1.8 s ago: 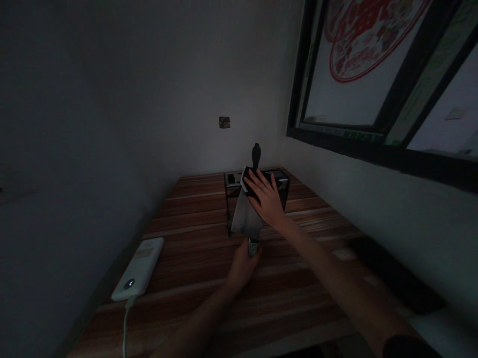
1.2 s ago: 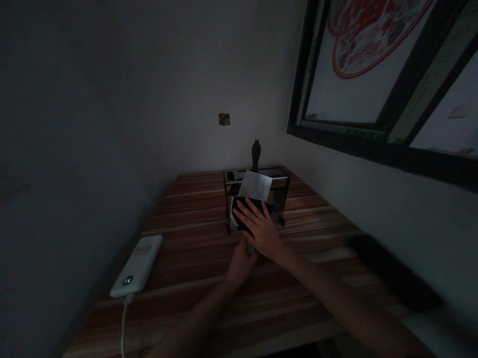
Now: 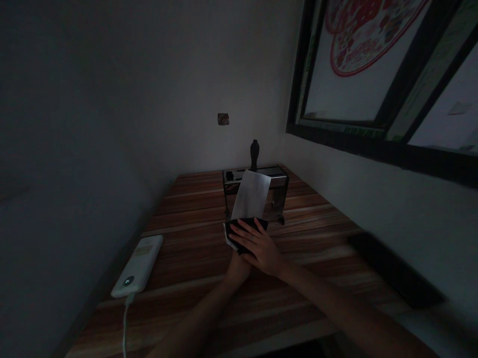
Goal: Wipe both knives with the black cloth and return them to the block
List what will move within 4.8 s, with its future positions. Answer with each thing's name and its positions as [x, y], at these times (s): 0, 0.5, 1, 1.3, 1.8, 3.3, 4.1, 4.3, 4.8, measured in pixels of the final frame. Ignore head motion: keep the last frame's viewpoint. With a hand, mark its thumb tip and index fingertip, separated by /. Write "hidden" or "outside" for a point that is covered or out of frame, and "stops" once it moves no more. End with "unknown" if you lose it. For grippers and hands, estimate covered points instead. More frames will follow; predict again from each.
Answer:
steel cleaver: [251, 199] [254, 184] [246, 211] [247, 211] [245, 216] [251, 199] [246, 215] stops
black cloth: [249, 216] [252, 203] [253, 180] [254, 178] [253, 189] [246, 229] [253, 186] [254, 178] [253, 179]
left hand: [255, 248]/[255, 235] [259, 246]/[257, 241] [258, 246]/[256, 245] [258, 246]/[256, 245] [259, 246]/[258, 243] [255, 246]/[257, 235] [258, 246]/[257, 245] stops

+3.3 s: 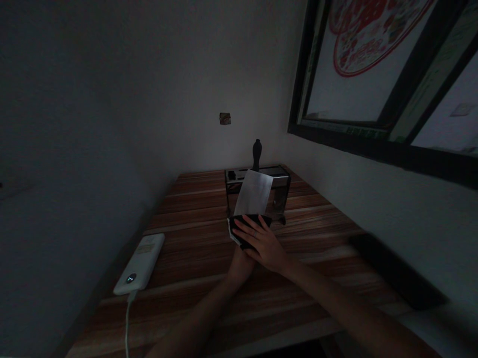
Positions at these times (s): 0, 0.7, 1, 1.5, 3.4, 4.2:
steel cleaver: [252, 199] [247, 214] [248, 211] [248, 211] [253, 198] [247, 213]
black cloth: [248, 229] [255, 185] [256, 178] [255, 179] [246, 231] [254, 182]
left hand: [257, 246]/[258, 234] [259, 246]/[258, 245] [260, 245]/[258, 244] [260, 245]/[259, 243] [259, 241]/[258, 231] [260, 245]/[258, 243]
right hand: [243, 249]/[233, 230] [248, 200]/[243, 183] [250, 191]/[245, 173] [248, 194]/[245, 175] [243, 250]/[232, 233] [250, 196]/[243, 178]

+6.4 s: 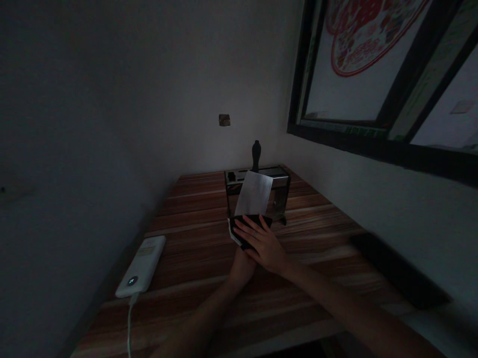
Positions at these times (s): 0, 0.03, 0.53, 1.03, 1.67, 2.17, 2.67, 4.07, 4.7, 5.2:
steel cleaver: [253, 198] [253, 198] [246, 218] [248, 212] [255, 192] [253, 201] [253, 200] [249, 212] [251, 209] [252, 208]
black cloth: [249, 230] [249, 229] [253, 192] [252, 202] [251, 216] [248, 239] [248, 234] [260, 178] [291, 216] [272, 235]
right hand: [244, 248]/[234, 230] [244, 246]/[234, 228] [249, 207]/[241, 189] unknown

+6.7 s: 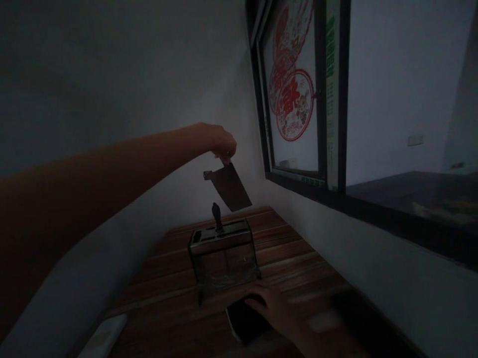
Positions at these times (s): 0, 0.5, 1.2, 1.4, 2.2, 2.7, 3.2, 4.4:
steel cleaver: [231, 187] [229, 199] [224, 206] [227, 213] [238, 253] stops
left hand: [230, 161]/[228, 154] [228, 176]/[225, 173] [223, 183]/[221, 179] [227, 193]/[224, 190] [237, 220]/[239, 218] [239, 221]/[244, 219] [242, 215]/[244, 217] [180, 251]/[183, 248]
right hand: [247, 300]/[244, 298] [260, 285]/[257, 264] stops

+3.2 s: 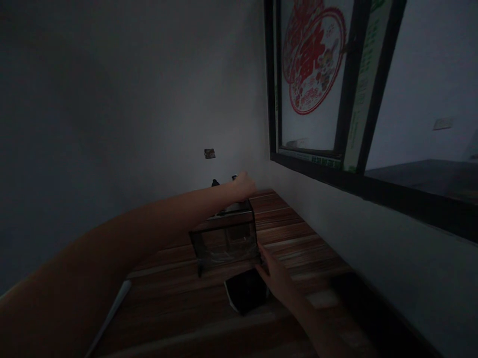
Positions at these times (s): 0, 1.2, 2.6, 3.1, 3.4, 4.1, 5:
steel cleaver: [238, 234] [239, 230] [239, 230] [239, 231] [244, 228] [289, 217] [289, 219]
knife block: [226, 236] [226, 236] [226, 236] [225, 233] [232, 229] [278, 222] [278, 222]
left hand: [244, 195]/[246, 197] [178, 227]/[181, 224] [196, 238]/[196, 217] [197, 235]/[198, 215] [204, 231]/[204, 211] [252, 221]/[247, 204] [254, 223]/[246, 204]

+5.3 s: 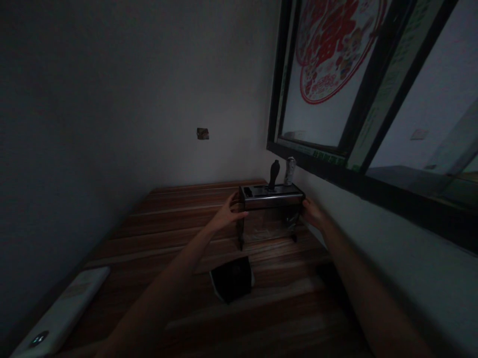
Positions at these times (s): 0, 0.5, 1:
left hand: [247, 215]/[238, 192] [219, 252]/[221, 249] [222, 274]/[223, 269]
right hand: [300, 201]/[294, 196] [268, 245]/[265, 244] [248, 269]/[250, 261]

